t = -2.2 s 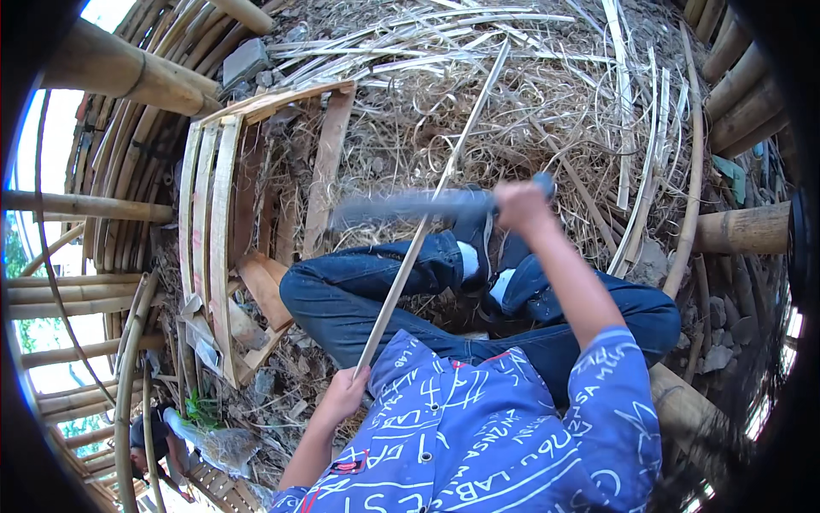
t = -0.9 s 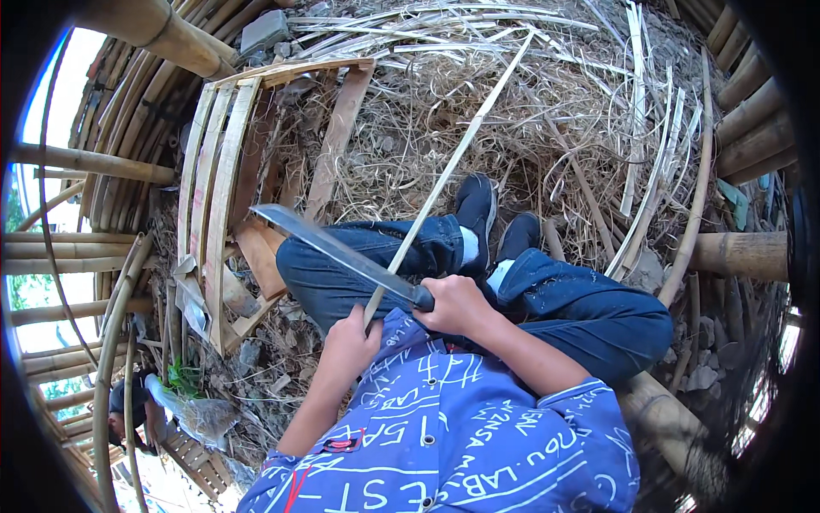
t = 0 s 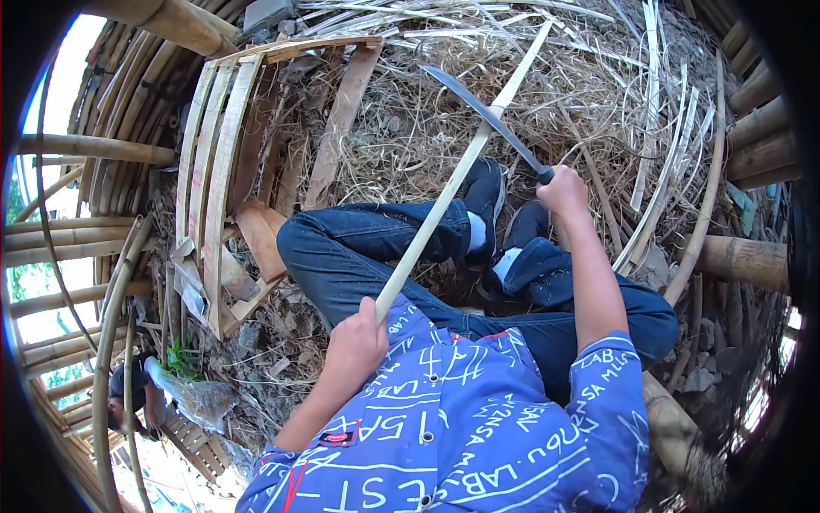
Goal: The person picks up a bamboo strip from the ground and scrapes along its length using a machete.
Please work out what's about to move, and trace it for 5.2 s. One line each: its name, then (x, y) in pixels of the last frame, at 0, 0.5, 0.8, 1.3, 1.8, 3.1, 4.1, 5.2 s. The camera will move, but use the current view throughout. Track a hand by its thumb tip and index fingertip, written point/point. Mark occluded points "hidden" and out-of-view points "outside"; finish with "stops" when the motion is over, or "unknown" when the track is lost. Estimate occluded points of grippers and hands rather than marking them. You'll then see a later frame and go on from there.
long pale bamboo strip: (461, 172) (445, 169) (445, 177) (456, 179) (445, 183) (442, 179) (451, 178) (446, 172)
machete with a dark handle: (502, 130) (399, 190) (348, 265) (448, 159) (354, 258) (441, 202) (413, 198) (420, 203)
left hand: (384, 314)/(371, 315) (373, 307)/(366, 298) (375, 304)/(364, 299) (395, 310)/(383, 311) (406, 319)/(394, 308) (393, 316)/(381, 314) (385, 305)/(378, 314) (384, 305)/(377, 309)
right hand: (540, 182)/(547, 179) (461, 251)/(465, 244) (424, 297)/(434, 286) (501, 212)/(510, 208) (435, 300)/(439, 291) (512, 248)/(521, 239) (488, 220)/(499, 211) (491, 228)/(498, 217)

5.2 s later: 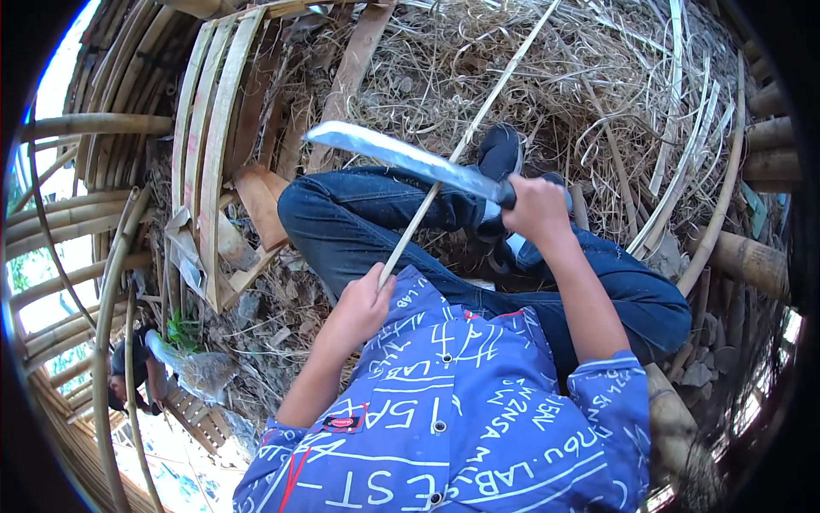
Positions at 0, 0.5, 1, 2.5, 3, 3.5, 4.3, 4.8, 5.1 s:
long pale bamboo strip: (468, 136) (466, 133) (465, 133) (471, 170) (471, 172) (453, 175) (464, 176) (454, 183) (453, 186)
machete with a dark handle: (436, 168) (445, 126) (541, 114) (405, 232) (489, 158) (469, 165) (449, 148) (437, 157) (436, 163)
left hand: (394, 276)/(386, 280) (379, 275)/(373, 281) (363, 280)/(358, 286) (410, 331)/(392, 308) (395, 328)/(382, 306) (395, 267)/(383, 295) (404, 276)/(398, 296) (382, 283)/(376, 302) (381, 285)/(375, 306)
right hand: (510, 199)/(518, 189) (517, 154)/(522, 144) (593, 168)/(599, 162) (486, 253)/(495, 243) (558, 212)/(566, 204) (521, 237)/(532, 231) (518, 183)/(529, 174) stops

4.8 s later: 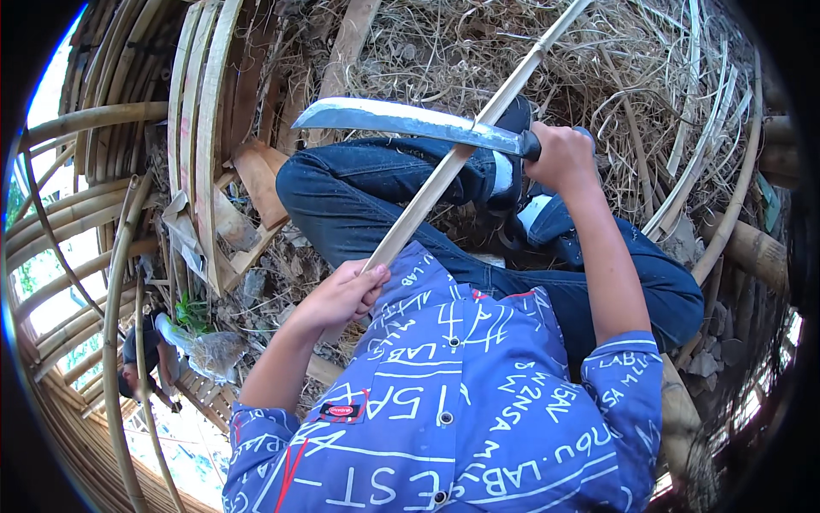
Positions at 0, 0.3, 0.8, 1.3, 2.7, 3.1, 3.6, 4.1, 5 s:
long pale bamboo strip: (460, 154) (459, 158) (470, 148) (479, 146) (491, 125) (477, 114) (486, 111) (477, 117) (487, 116)
machete with a dark handle: (441, 127) (440, 133) (415, 194) (475, 131) (510, 84) (421, 170) (444, 146) (492, 81) (514, 58)
left hand: (384, 262)/(378, 283) (383, 265)/(377, 286) (404, 261)/(394, 283) (390, 272)/(385, 290) (400, 271)/(393, 289) (394, 265)/(388, 283) (391, 270)/(383, 289) (381, 282)/(372, 302) (373, 286)/(369, 302)
right hand: (529, 150)/(539, 141) (533, 149)/(541, 141) (502, 211)/(510, 194) (553, 154)/(560, 145) (558, 133)/(565, 125) (511, 184)/(515, 170) (523, 169)/(529, 156) (549, 131)/(555, 123) (554, 138)/(553, 134)

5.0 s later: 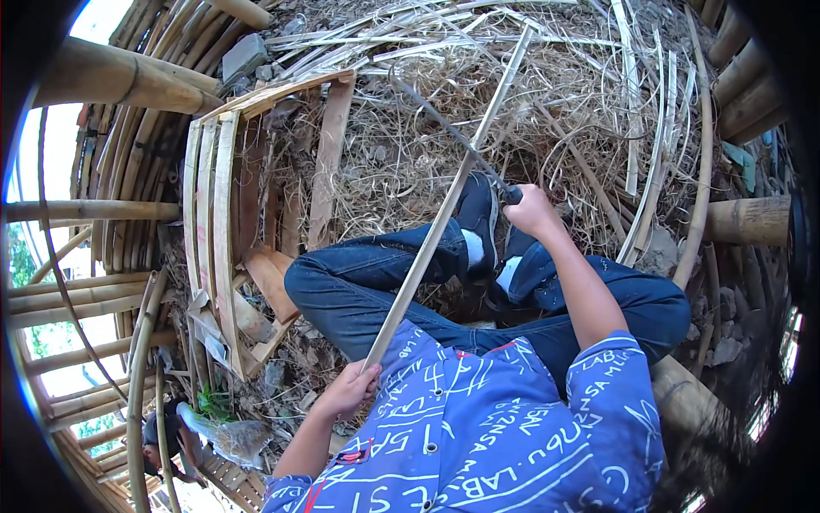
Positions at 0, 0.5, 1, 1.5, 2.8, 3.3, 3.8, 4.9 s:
long pale bamboo strip: (450, 201) (442, 201) (433, 193) (440, 203) (437, 192) (425, 234) (429, 249) (418, 246)
machete with a dark handle: (464, 142) (434, 181) (458, 148) (474, 137) (432, 186) (431, 205) (364, 308) (453, 187)
left hand: (377, 362)/(375, 376) (377, 355)/(376, 369) (372, 358)/(369, 371) (377, 355)/(375, 369) (385, 333)/(385, 344) (398, 354)/(402, 345) (425, 366)/(417, 336) (411, 381)/(394, 359)
right hand: (512, 203)/(512, 200) (491, 225)/(494, 223) (516, 176)/(520, 168) (528, 167)/(531, 158) (491, 243)/(496, 236) (484, 285)/(489, 281) (441, 336)/(446, 322) (519, 237)/(524, 227)

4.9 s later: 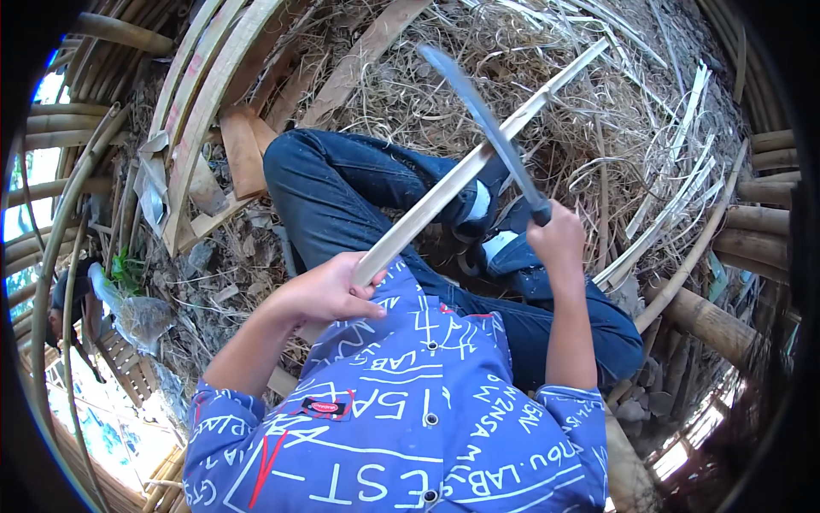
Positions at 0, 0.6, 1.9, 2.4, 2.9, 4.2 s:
long pale bamboo strip: (459, 174) (469, 181) (446, 185) (460, 170) (451, 166) (471, 161)
machete with a dark handle: (497, 137) (436, 152) (423, 177) (447, 164) (456, 152) (423, 180)
left hand: (388, 317)/(376, 286) (400, 320)/(390, 290) (372, 328)/(367, 295) (372, 320)/(364, 289) (374, 310)/(357, 291) (374, 309)/(357, 288)
right hand: (536, 216)/(543, 210) (502, 214)/(515, 205) (508, 242)/(515, 231) (514, 232)/(523, 227) (531, 203)/(537, 196) (504, 209)/(513, 196)

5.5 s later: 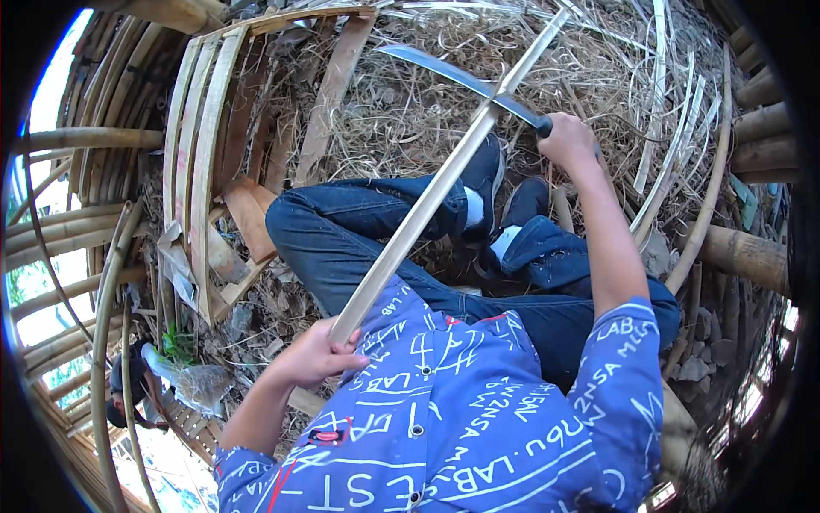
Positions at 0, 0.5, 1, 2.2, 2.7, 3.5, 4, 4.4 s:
long pale bamboo strip: (448, 174) (444, 161) (454, 159) (450, 156) (433, 187) (411, 205) (426, 188) (441, 186)
machete with a dark handle: (487, 91) (427, 143) (496, 110) (520, 93) (435, 153) (334, 253) (346, 242) (496, 102)
left hand: (368, 359)/(350, 339) (359, 303)/(345, 320) (360, 304)/(350, 326) (359, 309)/(352, 331) (380, 314)/(375, 315) (380, 342)/(371, 324) (381, 329)/(370, 316) (391, 341)/(377, 328)
right hand: (537, 141)/(539, 132) (489, 194)/(490, 189) (546, 151)/(550, 145) (566, 155)/(571, 149) (485, 241)/(491, 237) (406, 314)/(419, 300) (409, 293)/(449, 272) (524, 161)/(552, 177)

